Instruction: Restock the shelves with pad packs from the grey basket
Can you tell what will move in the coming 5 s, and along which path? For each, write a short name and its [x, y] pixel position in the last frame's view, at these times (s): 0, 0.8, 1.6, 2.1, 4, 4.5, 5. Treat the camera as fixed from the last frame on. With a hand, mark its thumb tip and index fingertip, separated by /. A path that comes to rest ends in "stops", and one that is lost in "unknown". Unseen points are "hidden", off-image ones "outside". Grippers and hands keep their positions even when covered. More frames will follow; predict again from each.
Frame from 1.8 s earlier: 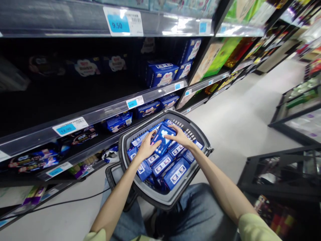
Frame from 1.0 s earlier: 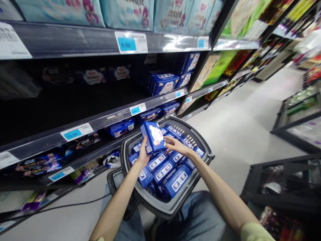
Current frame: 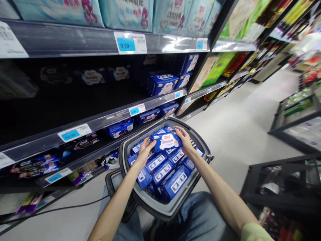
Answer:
blue pad pack: [166, 141] [167, 142] [169, 144] [169, 143] [153, 64] hidden hidden
left hand: [156, 141]/[153, 137] [157, 141]/[155, 138] [156, 141]/[156, 139] [158, 142]/[156, 138] [145, 63]/[136, 49] [148, 60]/[144, 49] [152, 58]/[148, 48]
right hand: [176, 130]/[175, 128] [176, 129]/[174, 127] [178, 128]/[175, 128] [178, 128]/[176, 128] [181, 127]/[176, 132] [174, 140]/[172, 144] [176, 142]/[173, 144]

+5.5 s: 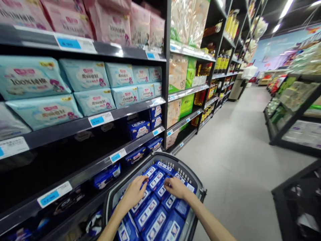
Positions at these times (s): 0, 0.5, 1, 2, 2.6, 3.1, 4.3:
blue pad pack: [182, 208] [182, 208] [174, 194] [148, 181] [135, 179] [136, 180] [135, 183]
left hand: [146, 183]/[149, 179] [148, 199]/[151, 196] [149, 202]/[151, 198] [139, 180]/[149, 181] [131, 181]/[130, 176] [130, 180]/[131, 174] [129, 180]/[132, 178]
right hand: [166, 186]/[163, 188] [178, 176]/[177, 175] [176, 194]/[174, 179] [155, 188]/[157, 180] [150, 196]/[148, 174] [152, 191]/[149, 173] [155, 187]/[151, 176]

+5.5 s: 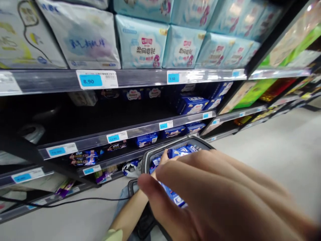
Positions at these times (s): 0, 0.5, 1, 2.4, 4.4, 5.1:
blue pad pack: hidden [181, 154] hidden [164, 111] [160, 93] [159, 97]

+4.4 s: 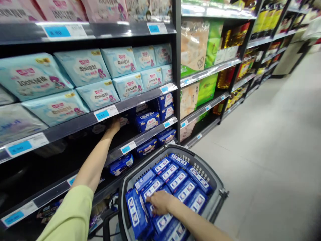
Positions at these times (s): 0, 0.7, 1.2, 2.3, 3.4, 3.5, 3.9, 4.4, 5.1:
blue pad pack: hidden hidden hidden [151, 176] [140, 177] [140, 177] [139, 177] [140, 177] [144, 177]
left hand: [125, 120]/[123, 118] [140, 183]/[143, 181] [137, 182]/[140, 182] [144, 196]/[136, 173] [131, 180]/[133, 177] [131, 180]/[133, 177] [131, 179]/[133, 176] [133, 179]/[135, 176] [139, 182]/[133, 173]
right hand: [153, 216]/[149, 204] [156, 208]/[152, 194] outside/[140, 195] [154, 172]/[149, 175] [141, 189]/[143, 172] [141, 189]/[143, 172] [142, 189]/[143, 172] [145, 191]/[144, 172] [157, 178]/[146, 167]

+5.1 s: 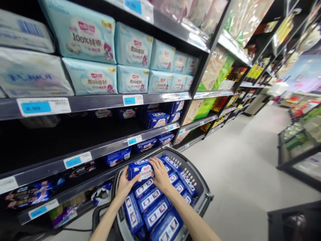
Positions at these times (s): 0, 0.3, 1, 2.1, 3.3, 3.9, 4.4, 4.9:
blue pad pack: [141, 171] [142, 169] [153, 111] hidden [159, 108] stops
blue pad pack: [168, 228] [168, 228] [168, 228] [168, 228] [168, 231] [159, 186] [159, 174] [160, 171]
left hand: [140, 174]/[133, 165] [141, 174]/[133, 166] [153, 111]/[144, 106] unknown
right hand: [156, 174]/[147, 161] [155, 177]/[154, 163] [154, 192]/[153, 179] [158, 191]/[156, 181] [186, 232]/[165, 210] [163, 177]/[165, 174] [166, 178]/[166, 169] [174, 179]/[166, 173]

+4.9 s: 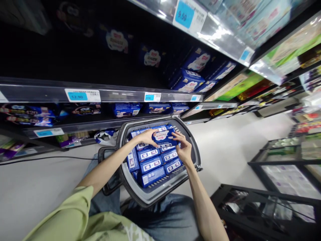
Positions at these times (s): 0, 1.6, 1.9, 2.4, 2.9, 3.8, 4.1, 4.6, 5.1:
blue pad pack: [165, 136] [171, 134] [170, 134] [170, 134] [170, 132] [173, 133] [172, 128] [167, 131] [166, 131]
left hand: [157, 148]/[159, 131] [164, 128]/[162, 123] [164, 128]/[161, 123] [164, 129]/[162, 124] [163, 133]/[161, 121] [157, 135]/[165, 134] [163, 133]/[164, 123] [158, 123]/[154, 127] [160, 125]/[157, 126]
right hand: [177, 146]/[172, 139] [182, 136]/[178, 134] [182, 135]/[177, 134] [181, 135]/[177, 134] [174, 138]/[177, 134] [180, 141]/[186, 130] [177, 139]/[187, 130] [178, 139]/[178, 132] [180, 136]/[178, 131]

